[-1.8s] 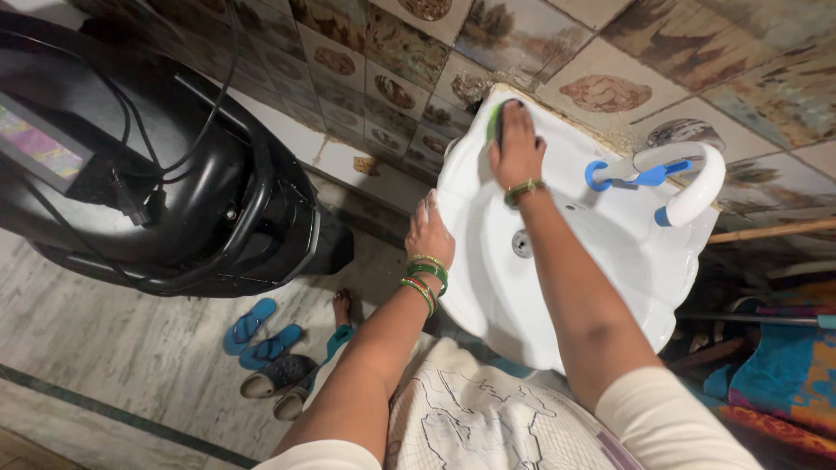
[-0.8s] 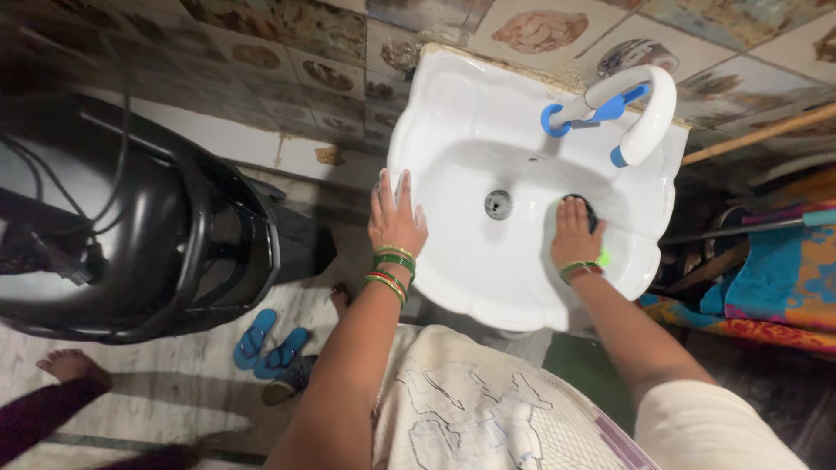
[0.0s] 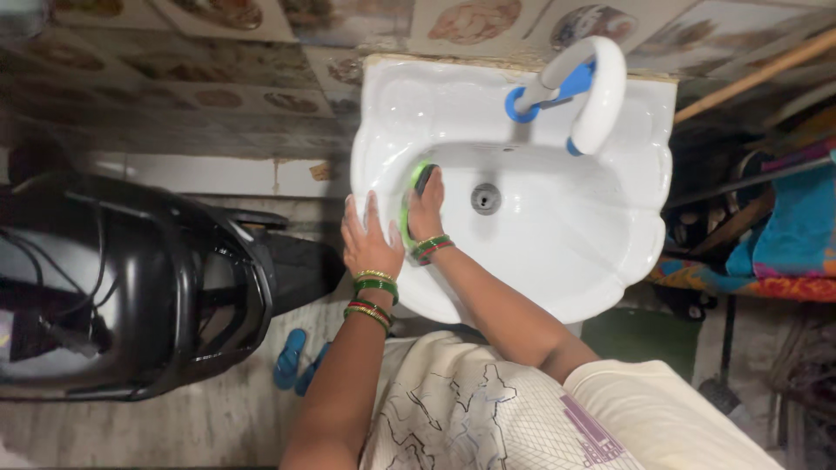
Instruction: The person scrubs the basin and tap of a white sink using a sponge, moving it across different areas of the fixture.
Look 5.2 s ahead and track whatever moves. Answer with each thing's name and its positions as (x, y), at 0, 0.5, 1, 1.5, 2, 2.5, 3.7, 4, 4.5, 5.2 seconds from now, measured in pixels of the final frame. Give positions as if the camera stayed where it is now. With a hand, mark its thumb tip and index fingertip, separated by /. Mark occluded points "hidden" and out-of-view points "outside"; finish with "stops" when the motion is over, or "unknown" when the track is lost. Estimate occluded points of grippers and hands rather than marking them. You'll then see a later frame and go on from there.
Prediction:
green and black scrubbing sponge: (419, 196) (462, 166) (452, 188) (424, 198) (419, 205) (433, 213) (442, 254) (489, 254) (616, 276) (649, 278)
left hand: (391, 224)/(371, 192) (394, 227)/(376, 195) (394, 225)/(375, 192) (391, 228)/(372, 196) (389, 223)/(374, 193) (393, 224)/(374, 191) (389, 224)/(373, 191) (391, 222)/(375, 190) (416, 236)/(396, 197) (466, 304)/(458, 267)
right hand: (419, 194)/(441, 168) (456, 171)/(500, 172) (440, 199)/(470, 177) (431, 224)/(446, 181) (421, 235)/(437, 191) (432, 249)/(434, 209) (450, 274)/(448, 234) (481, 276)/(481, 251) (590, 311)/(602, 268) (629, 294)/(652, 254)

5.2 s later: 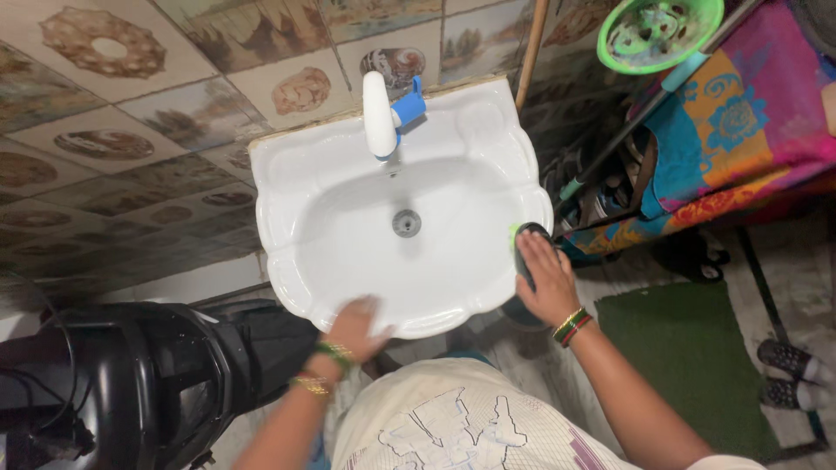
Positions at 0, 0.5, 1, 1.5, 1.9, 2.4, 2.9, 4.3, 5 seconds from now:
green and black scrubbing sponge: (529, 251) (533, 214) (524, 186) (509, 144) (499, 129) (492, 123) (488, 118) (470, 141) (470, 141)
left hand: (388, 325)/(377, 294) (355, 296)/(337, 278) (308, 234)/(250, 206) (417, 125)/(412, 104) (402, 85)/(412, 88) (426, 85)/(406, 91) (411, 132)/(397, 114) (312, 221)/(268, 177) (312, 219)/(269, 178)
right hand: (519, 271)/(521, 228) (522, 236)/(528, 194) (509, 210)/(517, 165) (495, 169)/(502, 131) (486, 158)/(487, 117) (479, 155)/(481, 113) (477, 152)/(479, 108) (358, 194)/(378, 154) (364, 177)/(386, 141)

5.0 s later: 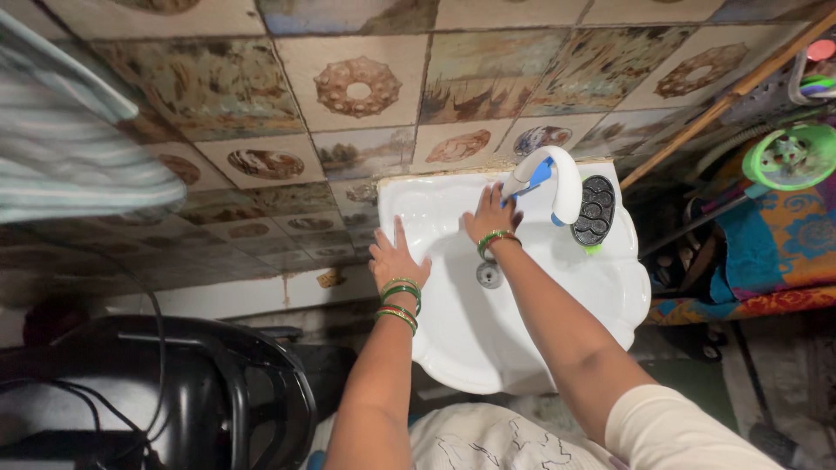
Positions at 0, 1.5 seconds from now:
right hand: (467, 222)/(490, 192) (497, 223)/(517, 196)

